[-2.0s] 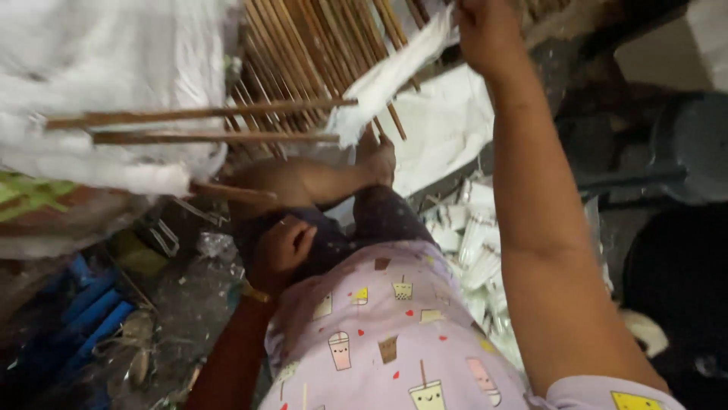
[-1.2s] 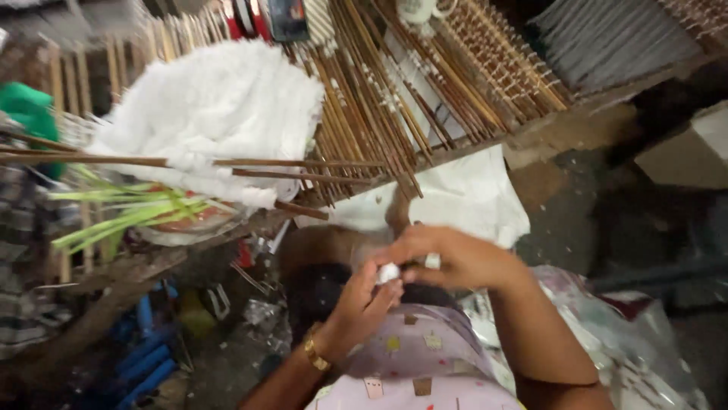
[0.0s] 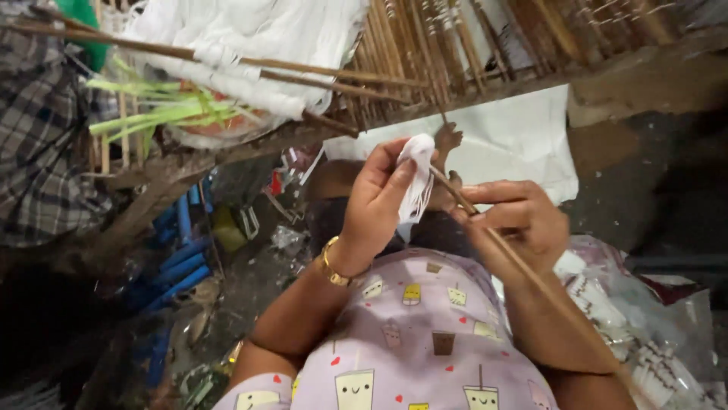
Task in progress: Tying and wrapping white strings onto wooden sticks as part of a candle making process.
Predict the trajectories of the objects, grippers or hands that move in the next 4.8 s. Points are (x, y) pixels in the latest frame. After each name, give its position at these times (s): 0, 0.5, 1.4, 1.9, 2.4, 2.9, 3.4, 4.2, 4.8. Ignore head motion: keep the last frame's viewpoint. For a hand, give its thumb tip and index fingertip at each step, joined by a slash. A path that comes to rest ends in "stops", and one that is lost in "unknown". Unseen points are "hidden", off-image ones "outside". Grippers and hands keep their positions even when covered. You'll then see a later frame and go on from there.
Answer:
bundle of white strings: (416, 182) (418, 194) (448, 201) (465, 205) (458, 200) (452, 195) (454, 179) (454, 185) (446, 185)
long wooden stick: (535, 279) (548, 306) (383, 175) (477, 195) (447, 163) (454, 156) (423, 160) (422, 155) (400, 147)
right hand: (454, 208)/(471, 226) (450, 201)/(451, 206) (598, 181)/(587, 176) (490, 200)/(480, 175) (466, 161)/(473, 156) (481, 167)/(481, 155) (493, 164)/(475, 155) (473, 175)/(480, 159) (473, 161)/(463, 156)

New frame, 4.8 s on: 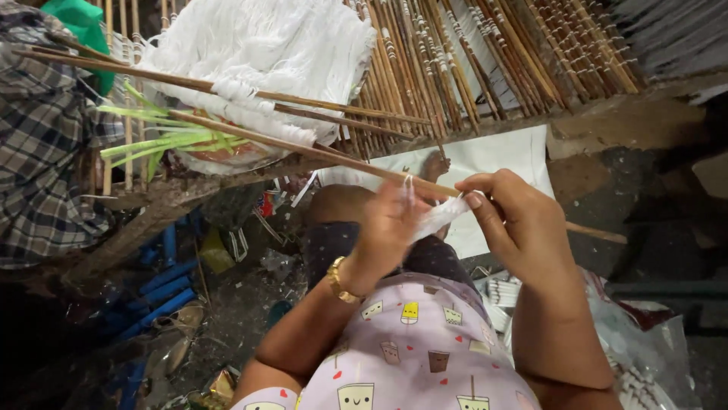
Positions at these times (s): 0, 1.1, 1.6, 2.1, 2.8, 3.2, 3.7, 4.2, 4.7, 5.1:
bundle of white strings: (446, 215) (460, 209) (462, 218) (484, 203) (505, 212) (456, 206) (508, 196) (531, 187) (473, 222) (480, 212)
long wooden stick: (404, 179) (451, 178) (456, 170) (457, 160) (473, 149) (427, 152) (441, 135) (452, 103) (359, 152) (352, 147)
left hand: (424, 205)/(425, 198) (385, 182)/(394, 176) (403, 201)/(401, 192) (425, 209)/(435, 240) (407, 160)/(416, 152) (360, 157)/(371, 183) (298, 163)/(307, 159) (406, 238)/(409, 246) (449, 181)/(406, 180) (427, 179)/(431, 171)
right hand: (471, 194)/(462, 189) (495, 187)/(487, 180) (510, 183)/(501, 177) (519, 175)/(513, 169) (557, 171)/(552, 164) (489, 170)/(478, 162) (551, 155)/(546, 145) (579, 148)/(579, 122) (548, 179)/(527, 159) (517, 177)/(512, 169)

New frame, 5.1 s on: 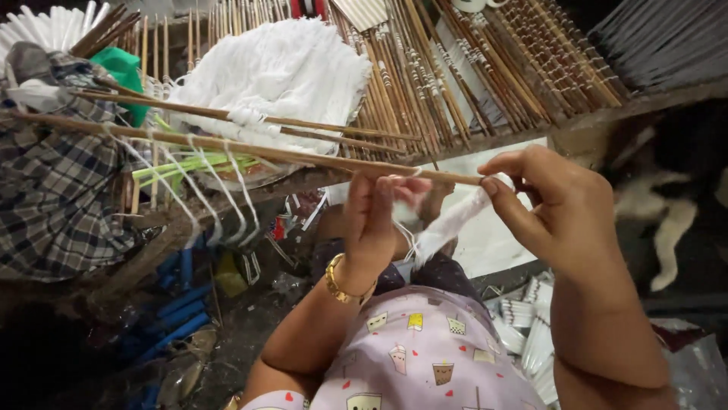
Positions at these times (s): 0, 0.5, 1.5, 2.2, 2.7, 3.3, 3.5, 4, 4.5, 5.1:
bundle of white strings: (457, 216) (469, 195) (448, 222) (459, 233) (449, 193) (456, 200) (455, 203) (461, 214) (470, 213) (459, 208)
long wooden stick: (341, 164) (323, 160) (313, 161) (343, 163) (356, 149) (307, 156) (320, 161) (335, 158) (336, 159) (341, 140)
left hand: (410, 190)/(412, 182) (457, 204)/(452, 187) (414, 188)/(418, 170) (349, 196)/(378, 170) (420, 199)/(406, 195) (449, 198)/(443, 180) (450, 196)/(454, 192) (390, 188)/(387, 171) (376, 189)/(369, 185) (373, 167)/(388, 174)
right hand: (487, 183)/(482, 176) (480, 183)/(475, 173) (473, 181)/(481, 181) (453, 186)/(492, 191) (479, 171)/(464, 164) (468, 183)/(462, 169) (459, 187)/(460, 172) (494, 180)/(475, 162) (503, 188)/(481, 166) (485, 175)/(477, 166)

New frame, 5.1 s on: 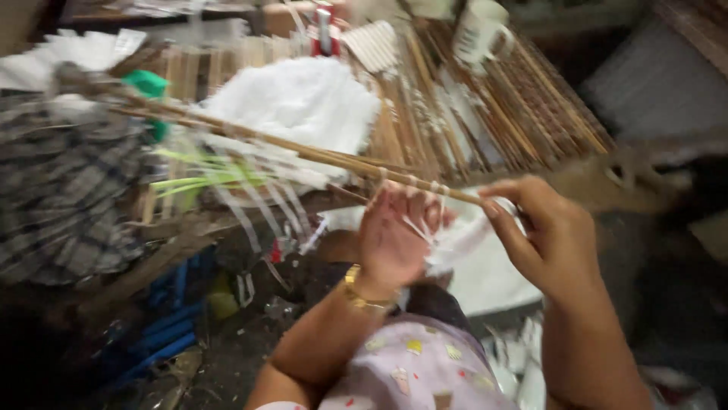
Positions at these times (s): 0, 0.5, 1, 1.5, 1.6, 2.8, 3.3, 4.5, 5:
bundle of white strings: (464, 236) (469, 228) (483, 226) (500, 223) (503, 224) (472, 249) (459, 254) (473, 247) (467, 255)
long wooden stick: (358, 166) (382, 153) (387, 144) (392, 133) (390, 133) (366, 233) (336, 228) (334, 201) (342, 193)
left hand: (386, 193)/(400, 200) (323, 173)/(337, 171) (379, 264)/(386, 269) (413, 179)/(411, 139) (417, 180)/(417, 140) (417, 242)/(426, 234) (450, 246)/(460, 239) (450, 240)/(460, 238) (425, 227)/(434, 230)
right hand: (490, 207)/(482, 199) (522, 190)/(519, 183) unknown

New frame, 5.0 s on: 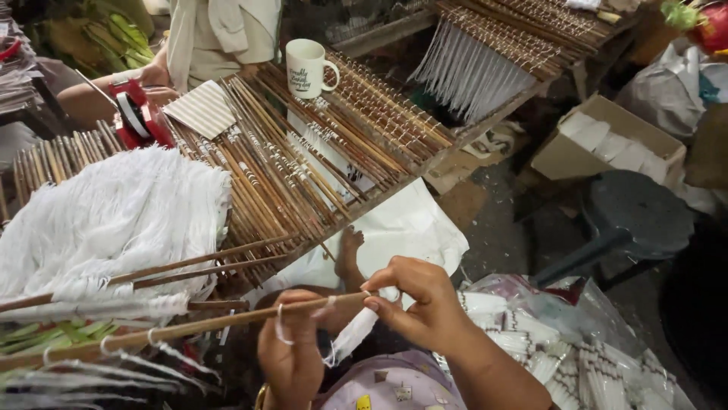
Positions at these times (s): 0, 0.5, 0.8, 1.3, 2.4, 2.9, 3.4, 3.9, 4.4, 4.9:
bundle of white strings: (357, 327) (388, 318) (388, 323) hidden (376, 319) (379, 299) (381, 287) (419, 258) (375, 279) (363, 297)
long wooden stick: (193, 328) (301, 318) (311, 329) (283, 327) (144, 300) (120, 292) (133, 268) (181, 212) (99, 300) (91, 324)
left hand: (309, 310)/(321, 305) (312, 318)/(310, 310) (322, 341)/(321, 327) (366, 328)/(364, 327) (326, 309)/(304, 291) (289, 291)/(310, 314) (214, 314)/(217, 303) (298, 328)/(307, 337) (364, 286)/(365, 278) (341, 288)/(347, 280)
right hand: (364, 298)/(364, 291) (371, 315)/(357, 303) (378, 333)/(362, 306) (386, 315)/(368, 303) (389, 280)/(385, 270) (380, 272)/(376, 264) (394, 247)/(391, 241) (431, 215)/(422, 197) (389, 267)/(375, 253) (374, 271)/(363, 263)

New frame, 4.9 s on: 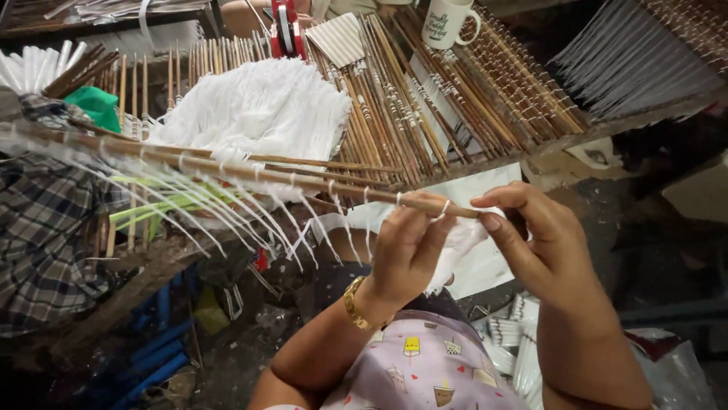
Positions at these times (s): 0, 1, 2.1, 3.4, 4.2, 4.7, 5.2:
bundle of white strings: (461, 241) (442, 236) (456, 165) (462, 158) stops
long wooden stick: (250, 174) (252, 150) (244, 268) (236, 200) outside hidden hidden
left hand: (451, 220)/(458, 216) (431, 216)/(433, 215) (268, 250)/(273, 260) (415, 233)/(418, 227) (442, 248)/(437, 267) (405, 269)/(409, 274) (403, 268)/(407, 275)
right hand: (488, 216)/(478, 205) (474, 213)/(461, 200) (535, 105)/(523, 93) (452, 230)/(452, 221) outside/(721, 64) unknown

